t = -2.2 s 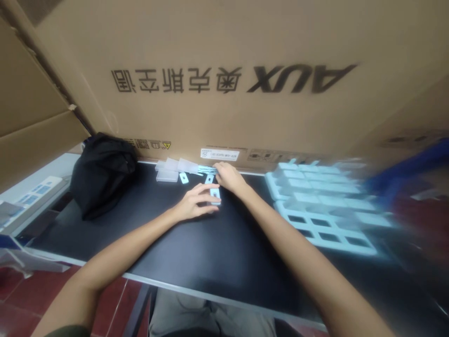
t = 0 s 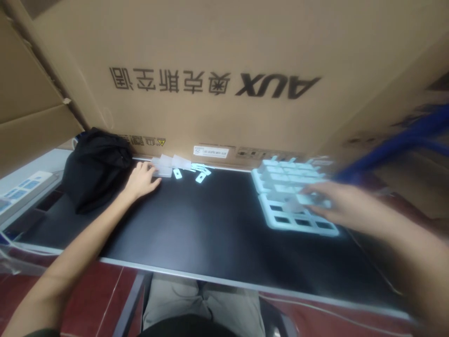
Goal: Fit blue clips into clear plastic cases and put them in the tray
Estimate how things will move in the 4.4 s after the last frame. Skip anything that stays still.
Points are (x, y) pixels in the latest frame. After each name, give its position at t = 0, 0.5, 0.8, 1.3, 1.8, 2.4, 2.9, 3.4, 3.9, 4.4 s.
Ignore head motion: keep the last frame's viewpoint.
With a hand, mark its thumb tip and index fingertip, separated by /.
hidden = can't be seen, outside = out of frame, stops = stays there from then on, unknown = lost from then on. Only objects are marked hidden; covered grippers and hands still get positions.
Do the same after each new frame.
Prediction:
clear plastic case: (295, 205) (299, 206) (302, 206) stops
clear plastic case: (163, 172) (163, 175) (162, 175) (158, 173) (168, 185) (191, 185) (192, 191) (189, 196) (198, 191) (219, 196)
blue slotted lid: (201, 177) (201, 177) (201, 177) (201, 177) (200, 179) (207, 183) (198, 191) (195, 196) (204, 190) (222, 190)
blue clip: hidden hidden hidden hidden hidden hidden hidden (207, 168) (217, 159) (234, 178)
left hand: (160, 179)/(158, 171) (158, 182)/(158, 175) (158, 183)/(155, 174) (158, 179)/(150, 165) (171, 195)/(170, 178) (196, 196)/(195, 181) (201, 206)/(201, 180) (197, 203)/(201, 188) (196, 192)/(203, 175) (214, 199)/(218, 181)

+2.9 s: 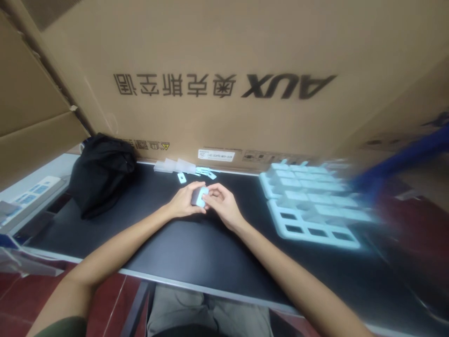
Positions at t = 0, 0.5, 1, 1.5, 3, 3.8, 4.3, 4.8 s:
clear plastic case: (196, 197) (194, 202) (203, 197) (225, 202) (305, 209) (296, 214) stops
blue slotted lid: (203, 197) (200, 201) (209, 195) (228, 196) (314, 204) (302, 206) stops
blue clip: hidden (212, 172) (222, 163) (241, 185) hidden hidden hidden hidden
clear plastic case: (186, 167) (186, 167) (186, 167) (186, 167) (189, 169) (191, 172) (209, 178) (209, 178)
blue slotted lid: hidden hidden hidden hidden (211, 176) (216, 180) (228, 188) (236, 193)
left hand: (206, 213)/(206, 185) (202, 210)/(206, 194) (201, 199)/(208, 181) (220, 206)/(224, 187) (183, 173)/(180, 157) (186, 177)/(185, 171) (162, 166)/(161, 161) (178, 171)/(175, 166)
right hand: (203, 197)/(207, 192) (215, 174)/(212, 171) (223, 172)/(220, 169) (232, 193)/(234, 191) (297, 204)/(297, 202) (220, 184)/(222, 183) (234, 190)/(233, 190) (240, 196)/(240, 196)

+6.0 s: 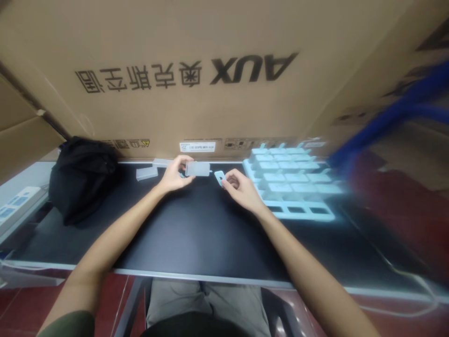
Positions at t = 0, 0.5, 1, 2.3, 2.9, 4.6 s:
clear plastic case: (198, 168) (203, 185) (201, 190) (191, 185) (199, 190) (322, 206)
blue slotted lid: (220, 178) (216, 180) (211, 188) (200, 184) (206, 183) (337, 200)
blue clip: hidden hidden (199, 172) (202, 171) (214, 165) (349, 201)
left hand: (193, 178)/(192, 161) (208, 198)/(203, 177) (208, 200)/(207, 183) (207, 197)/(202, 178) (204, 192)/(202, 180) (149, 183)/(144, 171)
right hand: (221, 181)/(226, 181) (215, 183)/(216, 191) (211, 182)/(214, 198) (204, 177)/(204, 178) (212, 173)/(210, 171) (340, 206)/(331, 197)

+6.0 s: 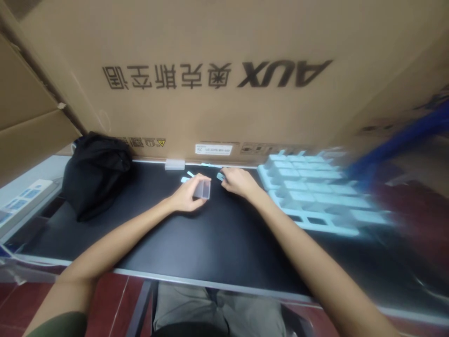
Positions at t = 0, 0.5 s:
blue slotted lid: (220, 176) (214, 188)
left hand: (205, 199)/(211, 182) (217, 207)/(214, 173)
right hand: (225, 180)/(223, 176) (215, 189)/(217, 193)

